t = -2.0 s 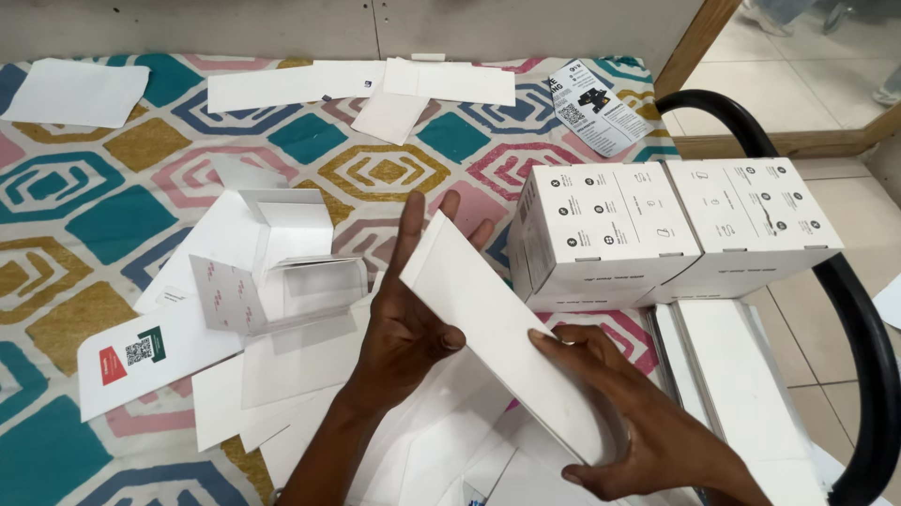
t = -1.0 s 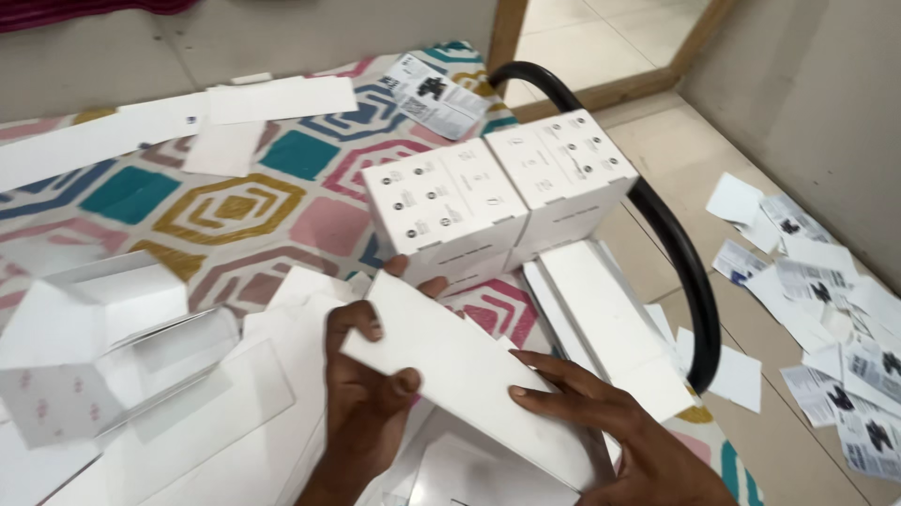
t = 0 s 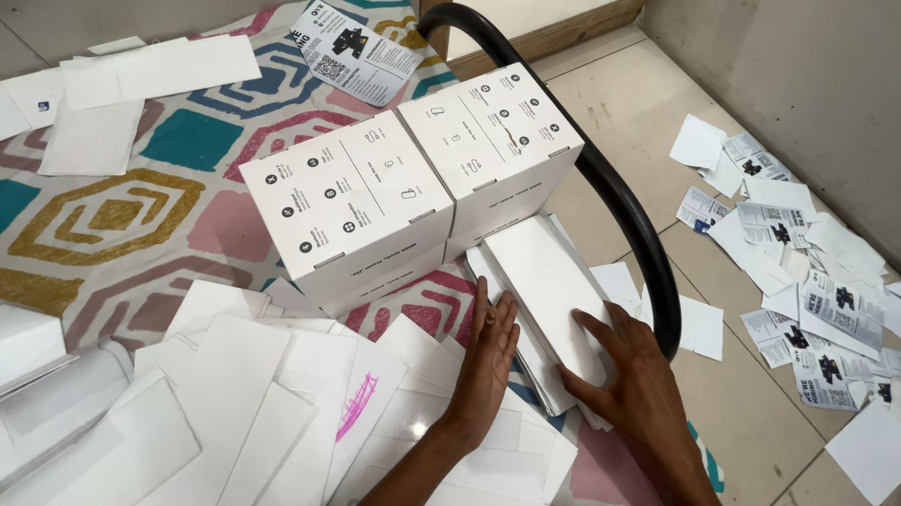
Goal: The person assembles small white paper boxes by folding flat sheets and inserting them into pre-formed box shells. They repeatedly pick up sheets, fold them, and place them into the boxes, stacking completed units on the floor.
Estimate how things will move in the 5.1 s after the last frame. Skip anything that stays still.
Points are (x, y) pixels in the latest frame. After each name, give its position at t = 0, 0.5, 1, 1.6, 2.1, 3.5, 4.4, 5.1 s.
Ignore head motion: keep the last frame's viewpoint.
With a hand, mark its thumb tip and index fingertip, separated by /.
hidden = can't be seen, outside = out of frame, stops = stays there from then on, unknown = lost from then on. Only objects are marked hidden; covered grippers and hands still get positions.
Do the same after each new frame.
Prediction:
bunch of white paper sheets: (553, 304) (546, 303) (538, 340) (538, 340) (538, 340) (538, 340) hidden hidden
bunch of white paper sheets: hidden hidden hidden hidden outside outside (566, 334) (554, 307)
left hand: (490, 316)/(480, 280) (509, 321)/(499, 282) (497, 437)/(471, 339) (206, 494)/(151, 418) outside/(249, 431) outside/(164, 375) (490, 305)/(476, 285) (499, 296)/(495, 283)
right hand: (561, 372)/(582, 314) (547, 374)/(571, 308) (522, 382)/(545, 294) (282, 503)/(177, 404) (309, 482)/(240, 392) outside/(368, 388) (580, 395)/(608, 338) (560, 369)/(589, 317)

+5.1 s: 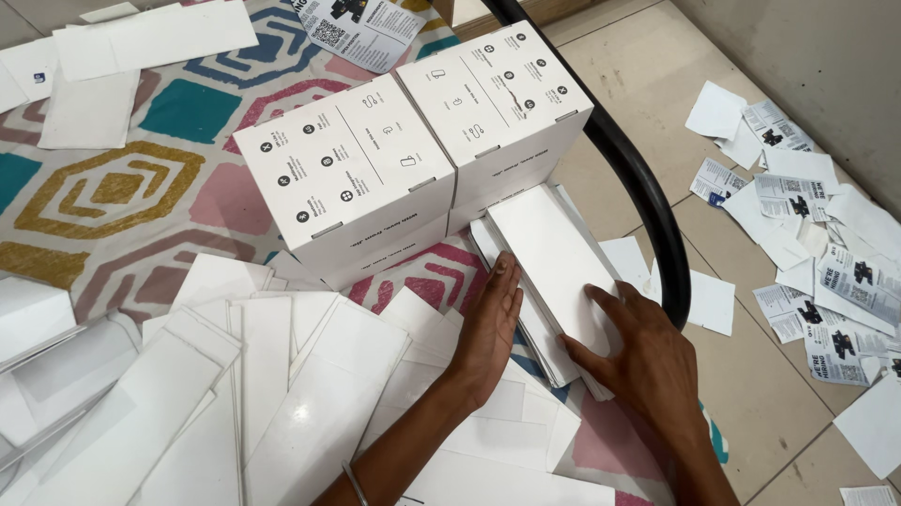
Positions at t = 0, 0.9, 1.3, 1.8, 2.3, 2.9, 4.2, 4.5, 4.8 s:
bunch of white paper sheets: (558, 277) (513, 350) (513, 350) (513, 350) (513, 350) (513, 350) hidden hidden hidden
bunch of white paper sheets: hidden hidden (315, 458) (411, 407) (422, 318) (295, 415) (564, 279) stops
left hand: (501, 269)/(498, 257) (394, 428)/(347, 332) (304, 496)/(279, 380) outside/(271, 392) outside/(147, 309) outside/(182, 333) (496, 279)/(482, 255) stops
right hand: (563, 343)/(594, 291) (466, 390)/(447, 313) (374, 445)/(280, 389) (497, 439)/(439, 325) (499, 459)/(446, 291) (400, 505)/(367, 333) (560, 336)/(599, 283) (557, 334)/(597, 280) (554, 332)/(596, 271)

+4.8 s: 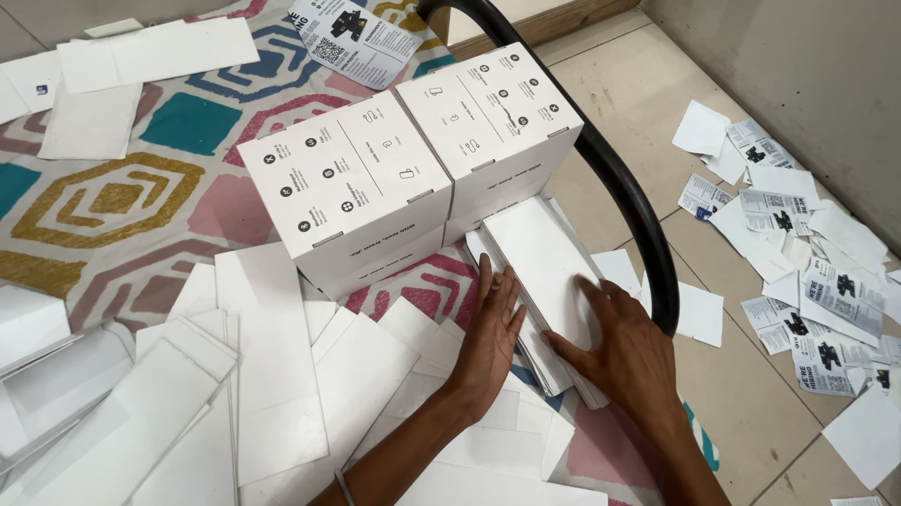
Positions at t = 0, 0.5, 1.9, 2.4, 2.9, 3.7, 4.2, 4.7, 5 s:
bunch of white paper sheets: (550, 282) (571, 289) stops
bunch of white paper sheets: hidden hidden hidden outside outside outside (480, 440) (592, 398) (623, 372)
left hand: (494, 284)/(479, 258) (497, 292)/(479, 257) (283, 426)/(196, 371) outside/(330, 395) outside/(234, 408) outside/(218, 362) (530, 493)/(473, 309) (565, 416)/(557, 303) (534, 313)/(521, 263)
right hand: (545, 338)/(585, 280) (543, 340)/(600, 266) (375, 470)/(366, 422) (364, 483)/(317, 374) (392, 486)/(335, 384) outside/(334, 407) (525, 489)/(495, 354) (551, 486)/(545, 347) (599, 434)/(593, 344)

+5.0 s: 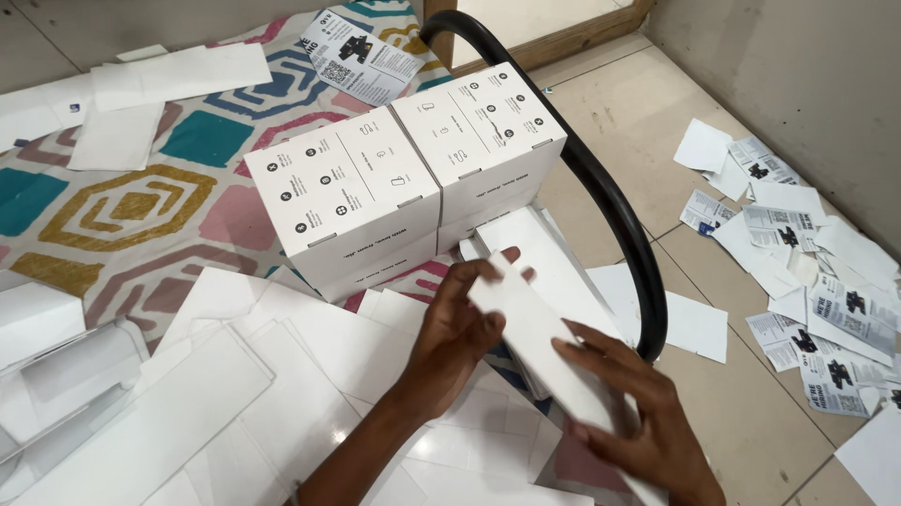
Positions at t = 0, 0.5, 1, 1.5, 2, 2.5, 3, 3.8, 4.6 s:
bunch of white paper sheets: (556, 358) (541, 295) (537, 294) (535, 297) (534, 315) stops
bunch of white paper sheets: (148, 417) (148, 417) (148, 417) (148, 417) (148, 417) (218, 394) (218, 419) (229, 382) (495, 339)
left hand: (500, 313)/(493, 266) (488, 290)/(474, 259) (486, 291)/(477, 264) (492, 291)/(484, 269) (479, 336)/(473, 283) (228, 442)/(166, 379) (278, 472)/(265, 376) (154, 491)/outside (391, 345)/(363, 254)
right hand: (565, 432)/(563, 345) (533, 336)/(557, 282) (524, 326)/(549, 271) (522, 330)/(545, 273) (496, 339)/(514, 270) (321, 445)/(293, 378) (358, 457)/(292, 353) (361, 497)/(300, 382) (540, 450)/(555, 362)

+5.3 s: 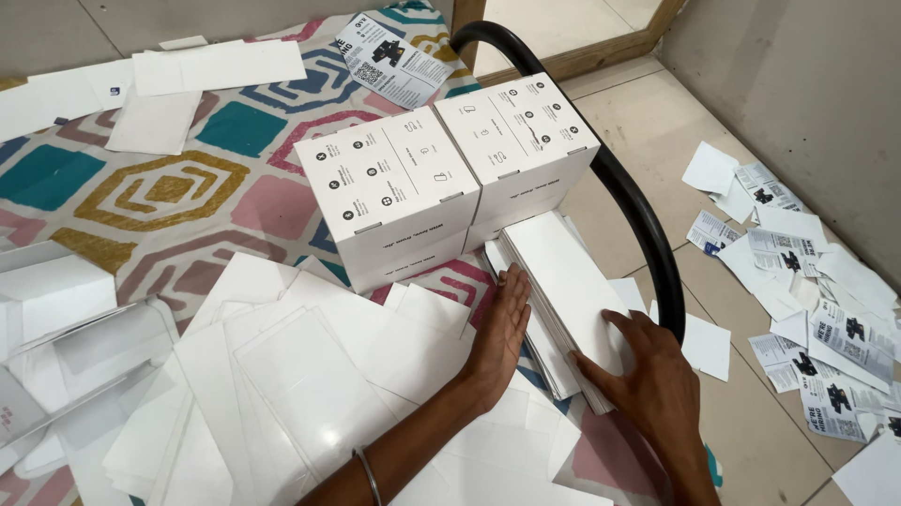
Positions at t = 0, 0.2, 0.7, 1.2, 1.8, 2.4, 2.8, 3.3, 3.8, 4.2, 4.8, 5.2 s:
bunch of white paper sheets: hidden hidden hidden hidden (310, 423) (305, 366) (262, 396) (246, 435) (277, 477) (566, 341) (575, 304) (571, 293)
left hand: (504, 282)/(512, 268) (503, 281)/(513, 268) (525, 291)/(515, 270) (537, 313)/(508, 266) (303, 466)/(326, 347) (269, 367)/(236, 292) (232, 386)/(171, 286) (212, 439)/(199, 330) (222, 502)/(225, 382) (495, 303)/(468, 216) (512, 290)/(500, 267) (513, 287)/(503, 263)
right hand: (576, 360)/(612, 318) (572, 362)/(610, 320) (564, 366)/(607, 321) (562, 356)/(607, 304) (334, 501)/(334, 409) (412, 413)/(368, 312) (416, 443)/(358, 367) (428, 468)/(339, 404) outside/(418, 423) (610, 450)/(620, 353) (579, 369)/(627, 303) (575, 361)/(617, 294)

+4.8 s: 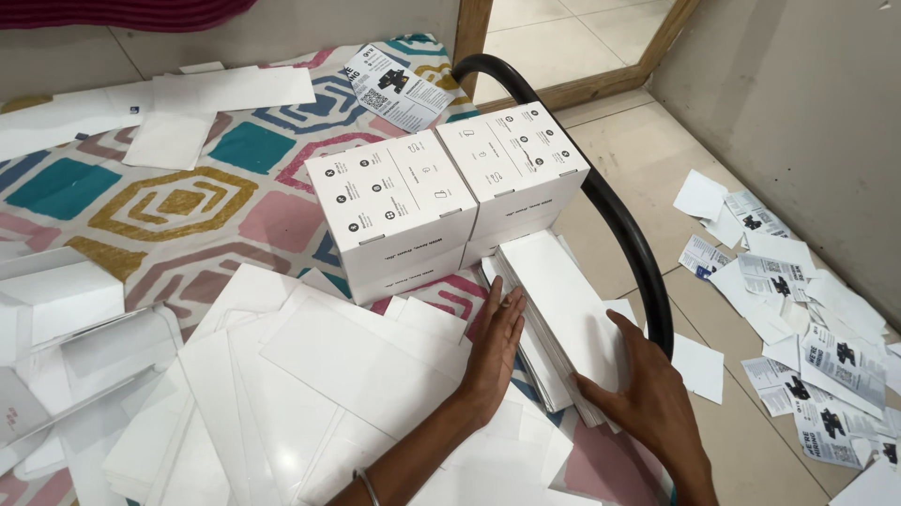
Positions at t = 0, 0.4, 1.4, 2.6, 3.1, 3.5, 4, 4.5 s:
bunch of white paper sheets: hidden hidden hidden (345, 333) (314, 359) (315, 374) (314, 383) (551, 314)
left hand: (506, 302)/(497, 281) (508, 299)/(500, 277) (529, 334)/(511, 292) (221, 337)/(192, 258) (255, 370)/(249, 285) (242, 376)/(246, 313) (208, 358)/(205, 305) (469, 315)/(458, 283)
right hand: (571, 382)/(618, 318) (567, 373)/(608, 309) (551, 387)/(580, 307) (415, 404)/(367, 317) (387, 440)/(332, 341) (388, 460)/(334, 353) (385, 494)/(365, 345) (560, 387)/(604, 303)

